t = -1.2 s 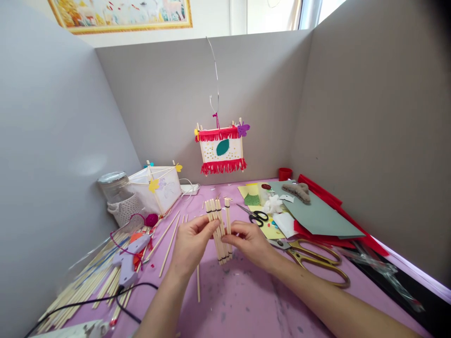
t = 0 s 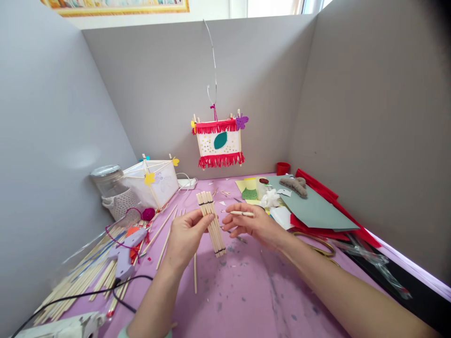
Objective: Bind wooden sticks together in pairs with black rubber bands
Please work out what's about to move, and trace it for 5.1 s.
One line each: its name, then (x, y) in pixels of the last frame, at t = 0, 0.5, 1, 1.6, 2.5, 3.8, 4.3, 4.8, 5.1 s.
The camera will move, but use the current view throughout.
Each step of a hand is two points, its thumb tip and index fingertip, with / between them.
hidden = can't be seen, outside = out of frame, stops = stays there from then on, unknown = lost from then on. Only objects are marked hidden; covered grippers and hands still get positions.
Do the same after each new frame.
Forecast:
bundle of banded wooden sticks: (211, 224) (215, 225) (218, 224) (217, 224) (219, 224) (216, 223) (199, 222) (197, 221) (195, 219)
banded pair of wooden sticks: (242, 214) (228, 219) (224, 223) (224, 223) (225, 223) hidden hidden hidden hidden
left hand: (215, 215)/(217, 216) (219, 216)/(222, 218) (220, 217)/(222, 219) (218, 216)/(222, 217) (221, 217)/(223, 220) (225, 219)/(226, 217) (199, 210)/(199, 207) stops
right hand: (232, 217)/(228, 214) (224, 224)/(229, 239) (223, 232)/(229, 244) (222, 230)/(232, 243) (222, 235)/(238, 243) (225, 245)/(232, 252) (225, 246)/(221, 252) (224, 245)/(221, 247) (221, 241)/(220, 244)

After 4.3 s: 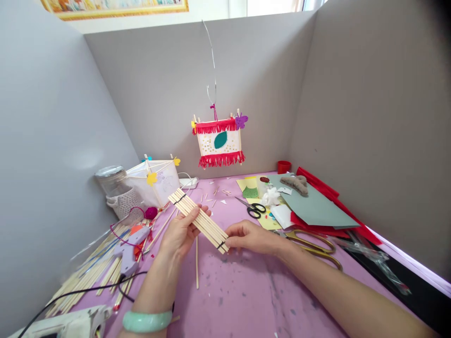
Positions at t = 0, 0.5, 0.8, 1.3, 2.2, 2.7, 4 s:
bundle of banded wooden sticks: (200, 221) (198, 219) (196, 217) (194, 216) (192, 214) (193, 216) (199, 223)
left hand: (200, 209)/(200, 206) (198, 208)/(198, 206) (197, 207)/(197, 205) (192, 206)/(192, 204) (194, 205)/(194, 204) (193, 206)/(193, 204) (199, 209)/(201, 214)
right hand: (225, 243)/(222, 249) (224, 242)/(222, 244) (221, 239)/(221, 241) (223, 237)/(224, 237) (220, 235)/(220, 236) (223, 228)/(223, 239) (222, 250)/(223, 250)

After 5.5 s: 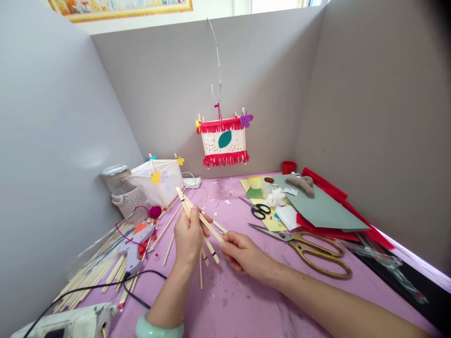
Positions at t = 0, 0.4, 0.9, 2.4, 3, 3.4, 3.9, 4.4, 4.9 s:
bundle of banded wooden sticks: (201, 227) (200, 226) (201, 226) (207, 232) (202, 229) (200, 227) (208, 219) (215, 225) (217, 226)
left hand: (199, 208)/(205, 215) (197, 205)/(200, 212) (197, 207)/(202, 213) (203, 210)/(206, 210) (201, 210)/(201, 210) (201, 208)/(200, 210) (212, 209)/(215, 206) (217, 213)/(221, 207) (223, 216)/(228, 215)
right hand: (219, 244)/(227, 251) (224, 240)/(225, 250) (224, 240)/(227, 248) (222, 235)/(229, 247) (228, 252)/(227, 254) (225, 248)/(229, 252) stops

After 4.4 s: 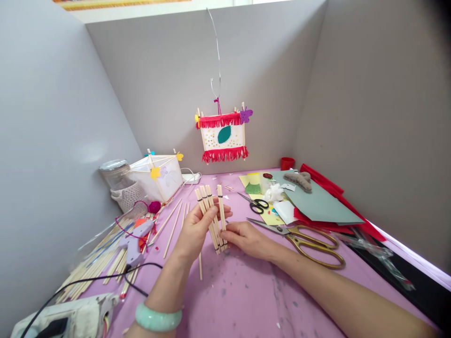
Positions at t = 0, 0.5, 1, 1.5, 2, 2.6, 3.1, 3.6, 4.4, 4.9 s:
left hand: (216, 207)/(219, 202) (222, 210)/(227, 209) (224, 212)/(231, 210) (224, 213)/(233, 206) (221, 212)/(230, 204) (221, 210)/(228, 199) (222, 212)/(230, 202) (223, 213)/(230, 212) stops
right hand: (222, 236)/(230, 246) (222, 239)/(231, 247) (222, 242)/(226, 250) (222, 240)/(223, 248) (219, 240)/(221, 246) (219, 239)/(218, 245) (219, 239)/(220, 245) (225, 241)/(227, 245) (218, 243)/(220, 245) (218, 243)/(221, 248)

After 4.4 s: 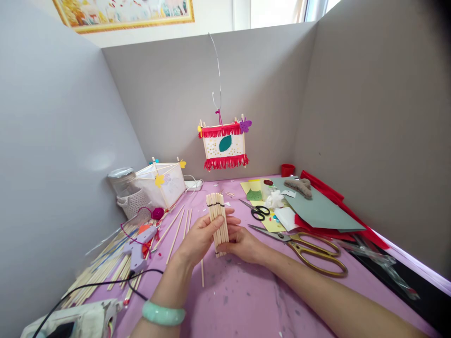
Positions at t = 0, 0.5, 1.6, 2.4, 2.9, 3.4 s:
bundle of banded wooden sticks: (218, 224) (217, 225) (215, 232) (206, 228) (212, 225) (233, 257)
thin clear plastic wrapper: hidden hidden (237, 238) (244, 255) outside hidden
left hand: (223, 219)/(232, 213) (224, 216)/(230, 216) (223, 225)/(227, 223) (222, 232)/(220, 231) (224, 237)/(226, 237) (241, 246)/(236, 248)
right hand: (220, 249)/(222, 252) (220, 250)/(223, 254) (245, 240)/(246, 239) (257, 260)/(258, 256) outside outside

